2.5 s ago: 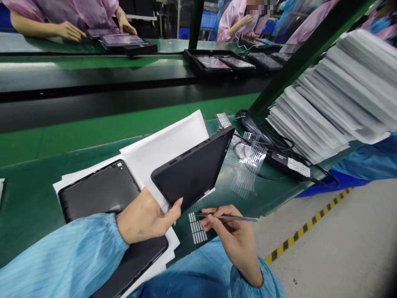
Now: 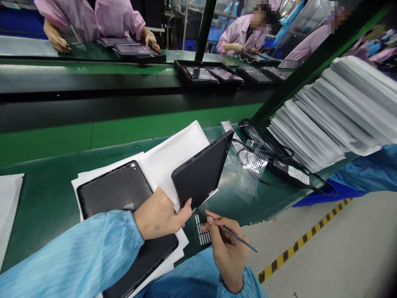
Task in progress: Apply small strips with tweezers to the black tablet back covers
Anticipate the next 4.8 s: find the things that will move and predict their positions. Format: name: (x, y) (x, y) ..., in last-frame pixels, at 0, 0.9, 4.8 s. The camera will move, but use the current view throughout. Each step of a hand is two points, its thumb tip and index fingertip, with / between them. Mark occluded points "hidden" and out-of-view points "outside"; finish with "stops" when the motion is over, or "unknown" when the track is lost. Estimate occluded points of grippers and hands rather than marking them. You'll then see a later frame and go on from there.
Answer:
black tablet back cover: (203, 172) (183, 165) hidden
white protective sleeve: (174, 156) (136, 143) hidden
metal tweezers: (228, 231) (258, 239) hidden
left hand: (191, 200)/(202, 184) (178, 184)/(183, 170) unknown
right hand: (211, 225)/(213, 224) (233, 224)/(240, 225) unknown

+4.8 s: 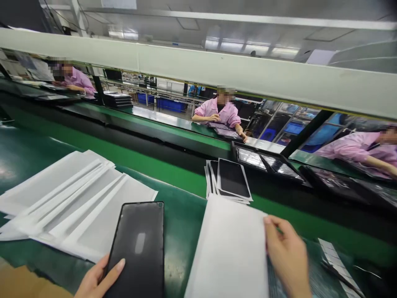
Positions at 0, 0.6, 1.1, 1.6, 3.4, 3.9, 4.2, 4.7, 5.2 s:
black tablet back cover: hidden (198, 258) (196, 269) (196, 269) hidden hidden hidden hidden hidden
white protective sleeve: (112, 219) (112, 219) (112, 219) (132, 220) (189, 262) (181, 257) (181, 257) hidden hidden
white protective sleeve: (92, 207) (92, 207) (92, 207) (92, 207) (92, 207) (92, 207) (116, 216) (170, 236) hidden

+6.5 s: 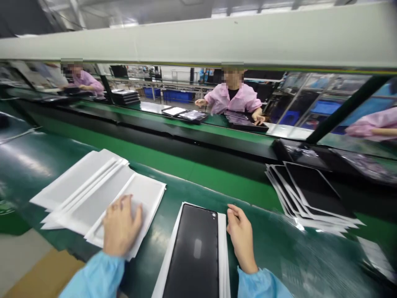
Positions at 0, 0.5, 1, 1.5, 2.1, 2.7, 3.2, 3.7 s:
black tablet back cover: hidden hidden (200, 296) (116, 255) (195, 249) (186, 250) stops
white protective sleeve: (131, 211) (153, 214) (182, 231) (190, 242) (193, 246) stops
pile of white sleeved covers: (81, 186) (81, 186) (81, 186) (81, 186) (81, 186) (93, 189) (105, 191) (96, 197)
white protective sleeve: hidden hidden hidden hidden hidden hidden (109, 190) (140, 214)
left hand: (142, 209)/(136, 202) (121, 211)/(122, 211) (173, 237)/(183, 224) (112, 228)/(112, 221) (182, 234)/(180, 228) (77, 167)/(78, 182) (109, 205)/(109, 199) (108, 233)/(110, 239)

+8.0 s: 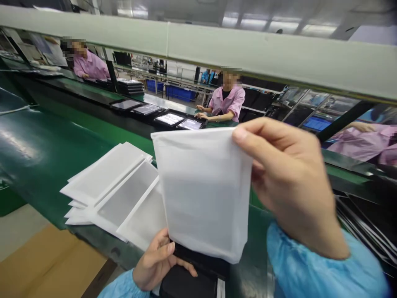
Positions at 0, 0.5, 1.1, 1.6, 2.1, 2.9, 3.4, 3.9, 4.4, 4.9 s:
white protective sleeve: hidden (223, 224) (203, 253) (194, 242) (194, 242) hidden hidden hidden hidden hidden
black tablet back cover: (203, 262) (190, 259) (171, 256) (193, 244) (193, 244) hidden hidden hidden hidden hidden
white protective sleeve: (146, 217) (146, 217) (146, 217) (146, 217) (145, 193) (264, 157) (201, 245) (195, 235) stops
black tablet back cover: hidden hidden hidden hidden hidden (189, 259) (195, 243) (199, 232) (193, 236) (193, 236)
right hand: (240, 139)/(233, 151) (255, 204)/(256, 206) (219, 213)/(215, 214) (224, 212)/(222, 209) (230, 199)/(228, 193) (341, 81)/(290, 80) (235, 208)/(227, 204) (221, 213)/(214, 212) (225, 210)/(221, 207) (228, 207)/(225, 204)

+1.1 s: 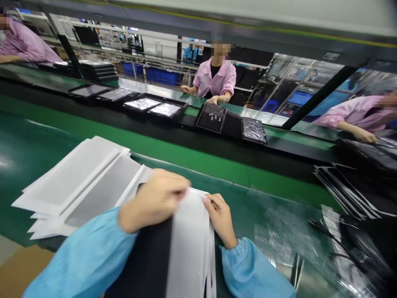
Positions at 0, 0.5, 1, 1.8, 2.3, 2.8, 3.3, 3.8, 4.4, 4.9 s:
white protective sleeve: (188, 244) (178, 235) (178, 235) hidden hidden hidden hidden hidden hidden hidden
black tablet back cover: (146, 261) (177, 237) (177, 237) hidden hidden hidden hidden hidden hidden hidden
white protective sleeve: (141, 180) (141, 180) (115, 193) hidden (186, 238) (180, 228) (180, 228) (180, 228) hidden hidden
black tablet back cover: hidden hidden hidden (174, 252) (181, 234) (187, 221) (180, 227) (180, 227) hidden hidden
white protective sleeve: (102, 195) (102, 195) (102, 195) (102, 195) (102, 195) (102, 195) (102, 195) (97, 205) (167, 218) (179, 227)
left hand: (176, 187)/(179, 203) (158, 192)/(163, 184) (80, 208)/(83, 211) (146, 247)/(150, 226) unknown
right hand: (206, 199)/(203, 200) (211, 197)/(210, 194) (213, 185)/(212, 179) unknown

